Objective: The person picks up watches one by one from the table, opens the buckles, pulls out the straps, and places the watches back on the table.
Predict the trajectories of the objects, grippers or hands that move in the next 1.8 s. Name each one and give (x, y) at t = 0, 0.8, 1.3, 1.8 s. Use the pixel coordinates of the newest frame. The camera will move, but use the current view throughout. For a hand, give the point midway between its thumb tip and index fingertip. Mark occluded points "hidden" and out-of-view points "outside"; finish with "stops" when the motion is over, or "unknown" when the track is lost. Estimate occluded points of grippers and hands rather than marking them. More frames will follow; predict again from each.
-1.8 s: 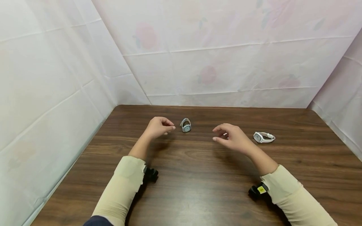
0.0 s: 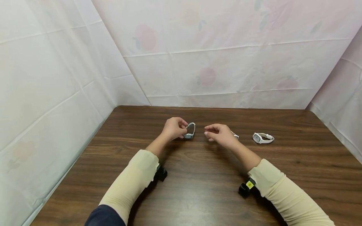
light blue wristwatch: (189, 132) (201, 137) (201, 137) (203, 140)
left hand: (181, 129) (192, 134) (198, 134) (201, 135)

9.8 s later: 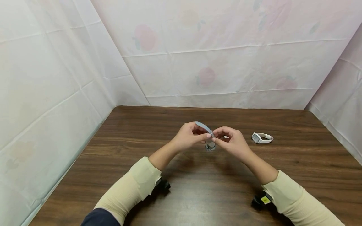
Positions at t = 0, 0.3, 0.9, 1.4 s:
left hand: (206, 135) (205, 135) (202, 133) (198, 129)

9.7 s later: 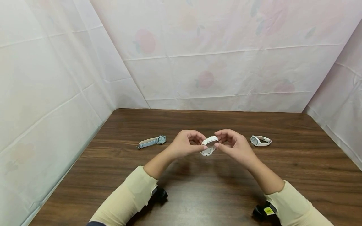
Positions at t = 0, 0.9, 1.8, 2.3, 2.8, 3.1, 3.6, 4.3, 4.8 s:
right hand: (210, 141) (212, 140) (210, 145) (211, 144) (213, 141) (215, 138) (216, 136) (211, 138) (210, 140)

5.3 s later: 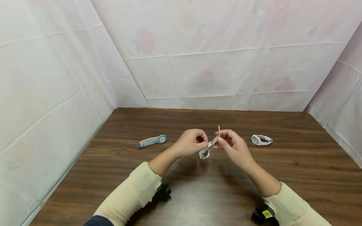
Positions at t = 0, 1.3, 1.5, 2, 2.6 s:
left hand: (202, 144) (204, 144) (204, 142) (201, 137) (197, 133)
right hand: (212, 138) (212, 140) (211, 142) (214, 138) (223, 134)

